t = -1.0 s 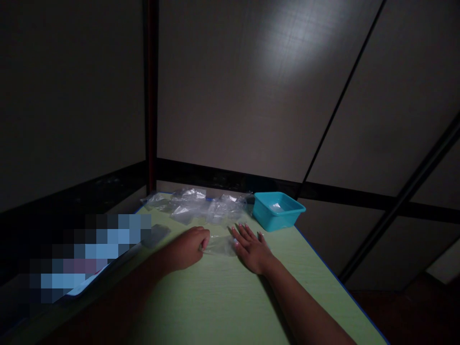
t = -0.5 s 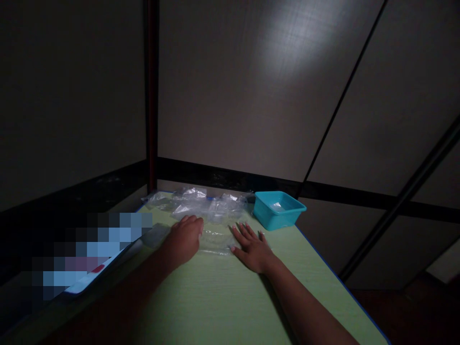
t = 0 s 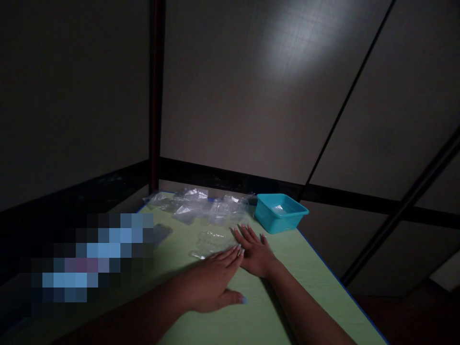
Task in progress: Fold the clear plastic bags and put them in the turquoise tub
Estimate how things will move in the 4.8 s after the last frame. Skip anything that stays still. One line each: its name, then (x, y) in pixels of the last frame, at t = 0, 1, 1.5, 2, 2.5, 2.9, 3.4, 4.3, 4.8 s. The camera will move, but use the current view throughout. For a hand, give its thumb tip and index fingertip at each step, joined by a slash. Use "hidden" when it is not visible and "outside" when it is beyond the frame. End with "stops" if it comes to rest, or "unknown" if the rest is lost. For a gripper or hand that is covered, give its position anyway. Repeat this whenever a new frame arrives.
left hand: (244, 302)/(245, 255) (222, 247)/(219, 230) (206, 239)/(204, 234) (203, 240)/(204, 221) (205, 231)/(207, 222) (211, 234)/(208, 231) (207, 228)/(205, 232) (204, 236)/(202, 238) (210, 235)/(206, 232)
right hand: (236, 256)/(235, 229) (240, 242)/(237, 227) (251, 241)/(244, 228) (242, 247)/(240, 231) (241, 244)/(239, 228) (236, 253)/(236, 230) (239, 247)/(239, 226) (238, 249)/(236, 230) (241, 244)/(241, 229)

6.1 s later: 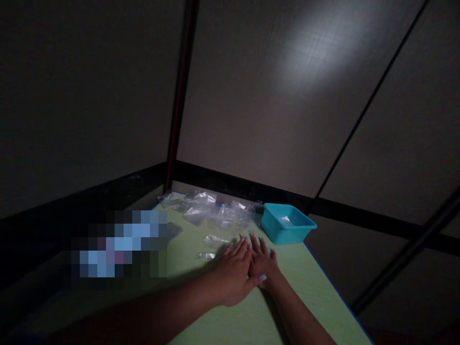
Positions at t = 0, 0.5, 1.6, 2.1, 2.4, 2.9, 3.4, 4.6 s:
clear plastic bag: (224, 249) (229, 248) (234, 251) (239, 251) (238, 246) (243, 250) (244, 252) (248, 254)
left hand: (264, 275)/(257, 246) (273, 258)/(259, 237) (228, 253)/(216, 235) (240, 252)/(233, 232) (250, 254)/(249, 239) (242, 255)/(247, 239) (240, 259)/(247, 250) (248, 268)/(254, 264)

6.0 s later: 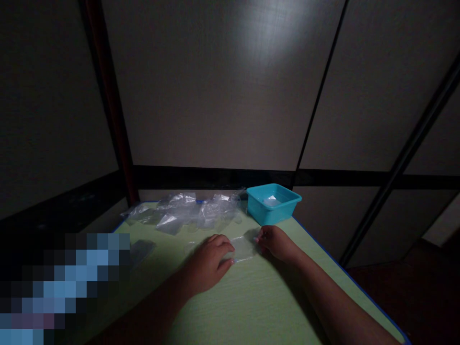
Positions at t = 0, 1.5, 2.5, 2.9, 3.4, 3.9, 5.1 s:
clear plastic bag: (236, 249) (244, 246) (237, 236) (234, 235) (230, 241) (232, 235) (223, 253)
left hand: (233, 262)/(238, 254) (240, 281)/(248, 258) (241, 279)/(247, 252) (242, 280)/(245, 253) (241, 280)/(245, 257) (241, 280)/(245, 252) (215, 224)/(222, 236)
right hand: (257, 240)/(260, 243) (264, 218)/(255, 224) (242, 231)/(236, 230) (244, 233)/(235, 221) (235, 246)/(241, 218) (236, 240)/(229, 236) (240, 246)/(230, 228)

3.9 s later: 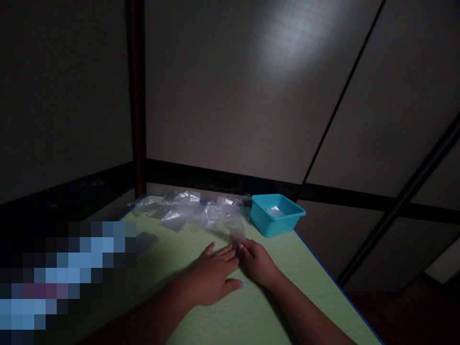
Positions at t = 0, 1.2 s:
clear plastic bag: (235, 241) (225, 257)
left hand: (241, 287)/(246, 259) (222, 228)/(225, 240)

